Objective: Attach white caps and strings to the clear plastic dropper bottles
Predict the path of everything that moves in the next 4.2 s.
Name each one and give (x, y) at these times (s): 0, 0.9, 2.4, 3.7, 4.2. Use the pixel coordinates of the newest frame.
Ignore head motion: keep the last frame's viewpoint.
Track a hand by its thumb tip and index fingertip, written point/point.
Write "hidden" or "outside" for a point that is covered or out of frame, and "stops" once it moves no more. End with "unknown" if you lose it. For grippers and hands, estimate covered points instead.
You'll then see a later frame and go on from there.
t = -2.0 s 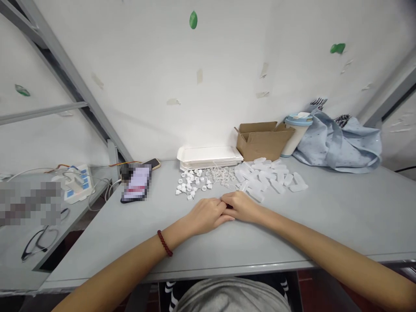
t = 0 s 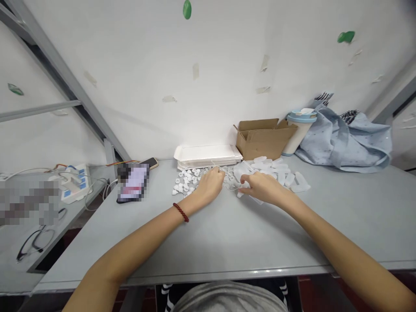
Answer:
clear plastic dropper bottle: hidden (255, 193) (224, 204) hidden (217, 208)
white plastic string with loops: hidden (211, 191) (220, 194) hidden hidden
left hand: (220, 177)/(221, 182) (211, 194)/(212, 197) (214, 202)/(225, 198) (225, 222)/(223, 209) (220, 215)/(222, 199)
right hand: (241, 189)/(243, 186) (251, 196)/(259, 195) (221, 202)/(215, 194) (218, 200)/(215, 197) (213, 200)/(210, 199)

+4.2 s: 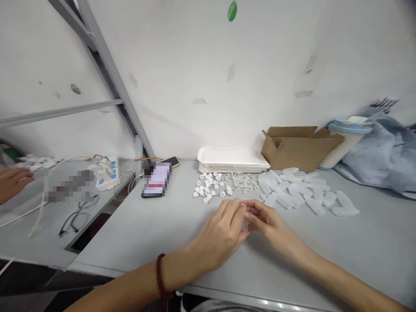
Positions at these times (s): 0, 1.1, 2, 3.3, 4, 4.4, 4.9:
clear plastic dropper bottle: (246, 222) (237, 226) (188, 220) (201, 227) (202, 227) (205, 225) (205, 225)
white plastic string with loops: hidden (237, 214) (195, 206) (206, 206) (206, 207) hidden hidden
left hand: (248, 231)/(252, 213) (231, 235)/(238, 216) (190, 232)/(189, 215) (201, 240)/(208, 218) (196, 235)/(202, 214) (248, 196)/(251, 195) (262, 194)/(257, 198)
right hand: (243, 212)/(237, 209) (245, 223)/(240, 215) (195, 188)/(197, 191) (296, 185)/(292, 180) (280, 193)/(277, 188) (282, 193)/(277, 191) (279, 203)/(271, 206)

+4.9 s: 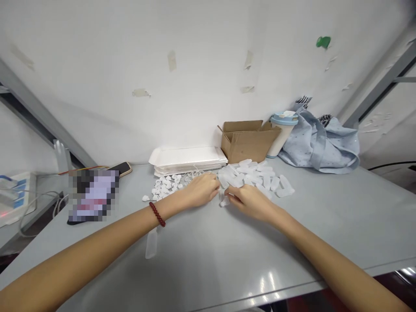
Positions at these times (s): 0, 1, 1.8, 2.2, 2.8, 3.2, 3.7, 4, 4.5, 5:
clear plastic dropper bottle: (151, 243) (151, 243) (151, 243) (151, 243) (151, 243) (151, 243) (151, 243) (151, 243) (152, 237) (154, 228)
clear plastic dropper bottle: (225, 201) (205, 226) (210, 225) (209, 222) (208, 224) (184, 233) (161, 241) (161, 240) (163, 234) (163, 226)
white plastic string with loops: (219, 185) (193, 235) (194, 223) (192, 216) (206, 206) hidden hidden hidden hidden hidden
left hand: (218, 189)/(215, 194) (195, 224)/(194, 244) (198, 216)/(202, 221) (204, 217)/(202, 219) (212, 238)/(213, 209) (184, 244)/(190, 219) (163, 251)/(170, 226) (157, 256)/(159, 216) (154, 251)/(161, 218) (157, 242)/(163, 213)
right hand: (233, 195)/(227, 198) (208, 231)/(203, 225) (209, 230)/(204, 221) (211, 225)/(204, 210) (208, 216)/(201, 215) (207, 221)/(202, 212) (211, 225)/(203, 209) (178, 247)/(173, 225) (165, 252)/(158, 203) (163, 246)/(159, 199)

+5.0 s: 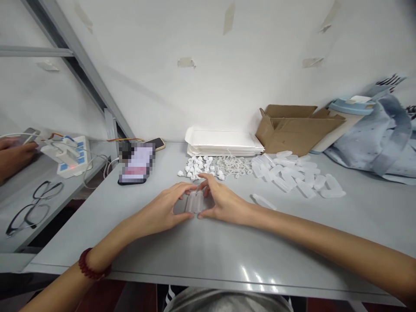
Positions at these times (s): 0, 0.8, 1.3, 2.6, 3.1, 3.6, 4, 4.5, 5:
clear plastic dropper bottle: (263, 202) (263, 202) (260, 205) (258, 199) (256, 193) (260, 201) (263, 210) (257, 219) (213, 208)
white plastic string with loops: hidden hidden (231, 169) (251, 191) (249, 189) (256, 185) (264, 192) (246, 191) (231, 190)
left hand: (194, 215)/(199, 190) (202, 207)/(205, 181) (232, 174)/(229, 174) (245, 201)/(256, 195) (242, 202)/(256, 194) (241, 204)/(254, 190) (249, 217)/(258, 198) (242, 225)/(254, 205) (208, 212)/(216, 197)
right hand: (198, 219)/(196, 176) (243, 218)/(239, 187) (256, 213)/(251, 202) (249, 198)/(250, 195) (247, 199)/(246, 194) (254, 201)/(244, 192) (259, 207)/(245, 203) (250, 224)/(233, 212) (249, 197)/(245, 192)

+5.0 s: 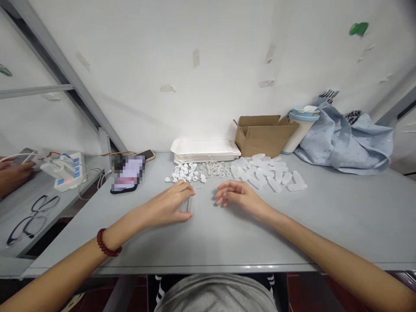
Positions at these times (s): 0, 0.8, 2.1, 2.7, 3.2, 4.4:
clear plastic dropper bottle: (191, 205) (184, 203) (162, 202) (165, 203) (170, 202) (168, 202)
white plastic string with loops: (206, 189) (193, 190) hidden hidden hidden hidden
left hand: (190, 210)/(196, 197) (183, 211)/(191, 198) (159, 217)/(166, 190) (170, 220)/(176, 195) (173, 217)/(177, 194) (163, 209)/(177, 192)
right hand: (222, 194)/(219, 190) (227, 195)/(223, 191) (209, 208)/(206, 201) (186, 224)/(185, 196) (186, 222)/(185, 197) (183, 226)/(186, 188)

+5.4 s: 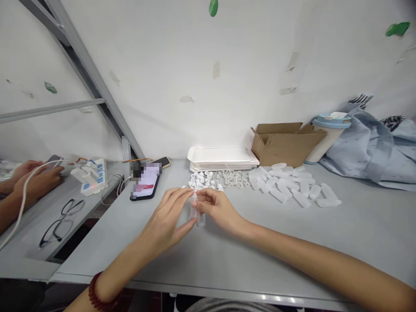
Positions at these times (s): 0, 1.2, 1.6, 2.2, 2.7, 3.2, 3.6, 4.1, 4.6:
white plastic string with loops: hidden hidden hidden hidden hidden hidden (222, 180) (223, 177) (245, 172)
left hand: (194, 215)/(198, 193) (186, 224)/(190, 206) (189, 226)/(192, 206) (192, 227)/(196, 205) (190, 230)/(194, 202) (217, 182)/(218, 182) (218, 181)/(219, 185) (219, 179)/(220, 183) (247, 172)/(244, 173)
right hand: (191, 202)/(194, 198) (203, 239)/(199, 206) (201, 233)/(200, 208) (200, 230)/(201, 204) (215, 219)/(217, 193) (265, 182)/(263, 181) (262, 189)/(259, 182) (268, 184)/(262, 182) (257, 185)/(255, 179)

